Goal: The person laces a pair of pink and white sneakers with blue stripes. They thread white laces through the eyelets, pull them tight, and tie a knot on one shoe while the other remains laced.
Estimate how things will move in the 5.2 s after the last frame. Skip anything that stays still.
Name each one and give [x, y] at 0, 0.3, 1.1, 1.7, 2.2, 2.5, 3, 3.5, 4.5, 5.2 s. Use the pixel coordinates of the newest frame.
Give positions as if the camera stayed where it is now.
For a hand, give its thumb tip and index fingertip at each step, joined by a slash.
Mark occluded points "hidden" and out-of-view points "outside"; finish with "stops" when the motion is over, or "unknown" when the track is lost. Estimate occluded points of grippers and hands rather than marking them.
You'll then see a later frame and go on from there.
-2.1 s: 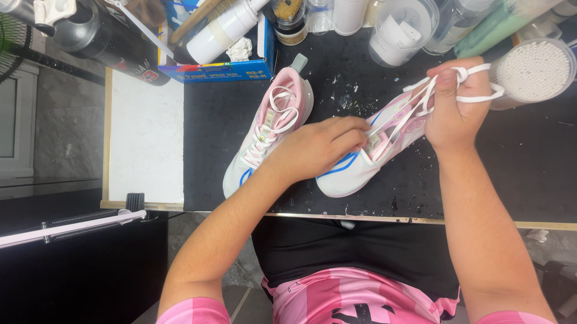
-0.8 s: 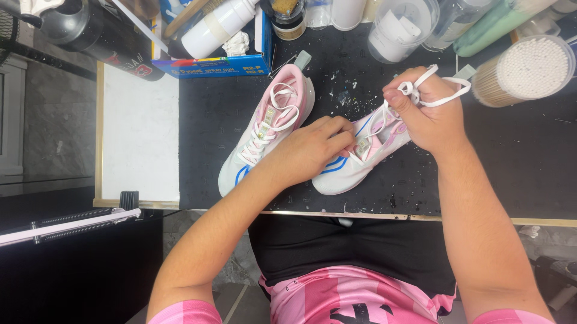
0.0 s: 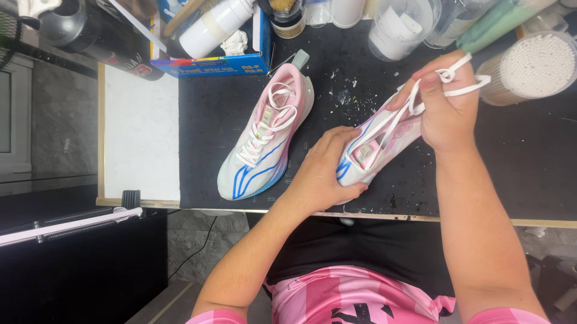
pink and white sneaker with blue stripes: [383, 137] [384, 136] [340, 128] [356, 124] [356, 127] [355, 126] [357, 126] [358, 123] stops
white shoelace: [424, 90] [429, 87] [350, 106] [368, 104] [366, 105] [359, 106] [356, 115] [377, 105] [384, 107] [387, 114]
left hand: [364, 190]/[358, 129] [364, 190]/[359, 132] [353, 174]/[318, 146] [355, 171]/[354, 156] [350, 165]/[351, 159] [352, 175]/[347, 158] [352, 168]/[354, 154] [349, 161]/[349, 152] [345, 152]/[348, 132] [363, 123]/[357, 122]
right hand: [429, 74]/[424, 78] [449, 58]/[440, 67] [366, 122]/[362, 82] [371, 169]/[367, 155] [370, 161]/[369, 147] [352, 142]/[361, 129] [358, 129]/[364, 125] [370, 117]/[371, 117] [383, 116]/[383, 111] [400, 123]/[402, 120]

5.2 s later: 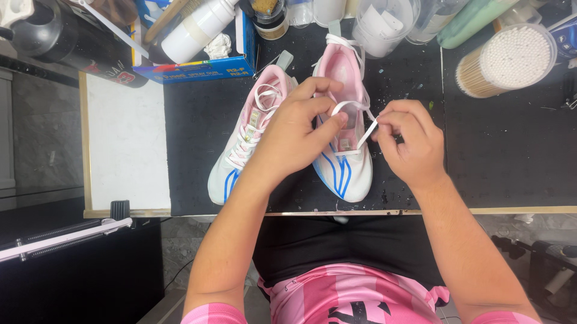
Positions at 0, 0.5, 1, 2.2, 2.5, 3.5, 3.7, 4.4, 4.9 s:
pink and white sneaker with blue stripes: [343, 121] [343, 121] [343, 121] [343, 121] [343, 121] [350, 117] [338, 99] stops
white shoelace: [362, 112] [403, 111] [422, 106] [358, 151] [346, 152] [342, 129] [342, 129] [320, 127] [316, 123]
left hand: [344, 122]/[338, 122] [371, 91]/[370, 87] [331, 104]/[332, 86] [307, 200]/[317, 192] [305, 193]/[309, 187] [320, 100]/[322, 96] [318, 116]/[322, 107] [323, 134]/[323, 124] [324, 131]/[320, 114]
right hand: [382, 121]/[383, 117] [378, 137]/[374, 129] [434, 135]/[419, 151] [390, 155]/[389, 132] [359, 157]/[359, 145] [352, 93]/[350, 80] [353, 92]/[356, 71] [346, 134]/[342, 126] [342, 136]/[338, 124]

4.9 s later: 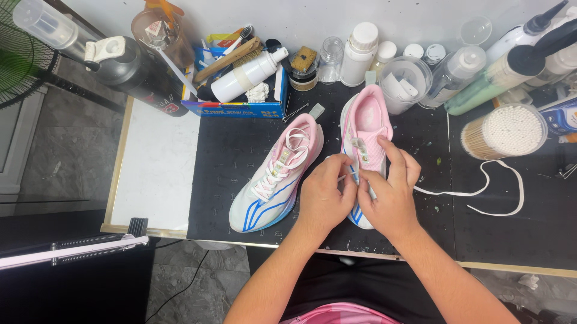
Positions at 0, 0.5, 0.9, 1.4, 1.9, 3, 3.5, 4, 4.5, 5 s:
pink and white sneaker with blue stripes: [366, 151] [367, 152] [360, 159] [363, 167] [357, 181] [400, 153] [390, 147] [383, 152] stops
white shoelace: [355, 176] [358, 180] [365, 195] [387, 201] [463, 189] [456, 187] [415, 168] [419, 168] [421, 162] [413, 169]
left hand: [349, 177]/[348, 163] [352, 177]/[342, 162] [350, 183]/[339, 173] [364, 194]/[360, 177] [355, 191]/[343, 178] [400, 179]/[396, 164] [390, 189]/[381, 157] [386, 193]/[371, 163] [383, 192]/[369, 163] [377, 179]/[376, 171]
right hand: [363, 184]/[361, 173] [367, 174]/[363, 163] [363, 185]/[358, 173] [383, 182]/[381, 176] outside [412, 165]/[415, 162] [422, 153]/[421, 152] [444, 155]/[442, 155] [479, 156]/[477, 157] [405, 161]/[411, 143]

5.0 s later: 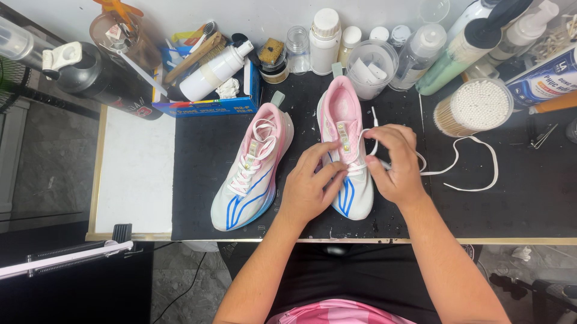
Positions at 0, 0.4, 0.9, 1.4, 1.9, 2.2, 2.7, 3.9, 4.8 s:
pink and white sneaker with blue stripes: [346, 146] [343, 150] [349, 148] [350, 148] [351, 147] [352, 147] [354, 157] [371, 150] [371, 150]
white shoelace: [361, 164] [351, 170] [359, 165] [363, 164] [367, 161] [368, 160] [369, 162] [400, 150] [341, 169]
left hand: [344, 175]/[342, 167] [332, 170]/[332, 169] [343, 177]/[342, 168] [362, 199]/[352, 152] [362, 200]/[350, 153] [363, 196]/[352, 150] [360, 138]/[363, 121] [376, 155]/[377, 104] [253, 123]/[247, 113]
right hand: [371, 154]/[374, 135] [351, 165]/[351, 153] [358, 158]/[368, 153] [369, 153]/[378, 154] [382, 147]/[389, 153] [385, 146]/[392, 151] [380, 156]/[391, 155] [441, 136]/[440, 118] [399, 162]/[398, 158]

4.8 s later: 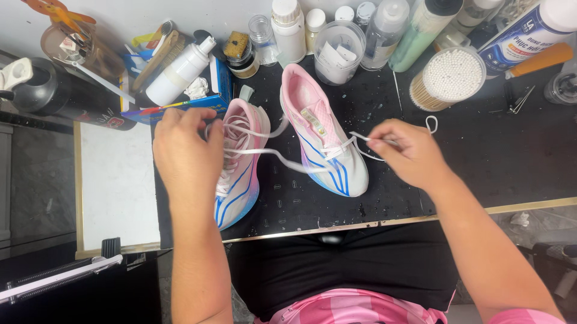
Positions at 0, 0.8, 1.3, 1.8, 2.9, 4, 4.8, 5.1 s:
pink and white sneaker with blue stripes: [322, 131] [322, 129] [323, 127] [322, 128] [314, 137] [319, 142] [317, 137] [316, 136]
white shoelace: [316, 160] [345, 145] [345, 146] [342, 149] [278, 144] [270, 160] [331, 160] [329, 162]
left hand: [217, 124]/[209, 115] [335, 151]/[335, 142] [339, 149]/[336, 141] [339, 151]/[337, 142] [161, 129]/[164, 128] outside [329, 149]/[331, 135] [338, 134]/[332, 122]
right hand: [376, 146]/[374, 142] [353, 140]/[355, 138] [346, 142]/[351, 140] [345, 147]/[347, 141] [344, 141]/[336, 137] [347, 145]/[338, 142] [347, 159]/[339, 152] [349, 156]/[339, 152]

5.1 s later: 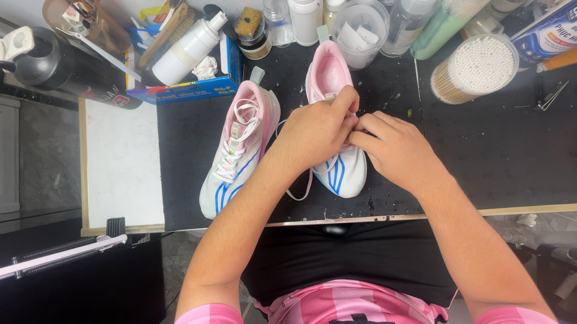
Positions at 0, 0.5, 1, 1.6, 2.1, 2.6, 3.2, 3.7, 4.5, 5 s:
pink and white sneaker with blue stripes: [335, 120] [337, 123] [337, 123] [335, 114] [337, 116] [339, 121] [333, 127] stops
white shoelace: [343, 149] [349, 149] [350, 148] [347, 134] [347, 136] [336, 146] [328, 154] [328, 154] [328, 154] [333, 157]
left hand: [354, 120]/[349, 107] [352, 128]/[344, 109] [345, 138]/[345, 122] [339, 124]/[337, 124] [335, 117]/[335, 120] [333, 102]/[329, 91] [340, 93]/[337, 107] [346, 144]/[340, 118] [347, 109]/[337, 102] [333, 146]/[322, 131]
right hand: [364, 145]/[353, 139] [364, 149]/[362, 146] [362, 144]/[363, 138] [345, 147]/[355, 123] [339, 153]/[358, 113] [340, 174]/[358, 116] [337, 186]/[373, 124] [332, 191]/[379, 140] [325, 192]/[376, 145] [338, 191]/[370, 145]

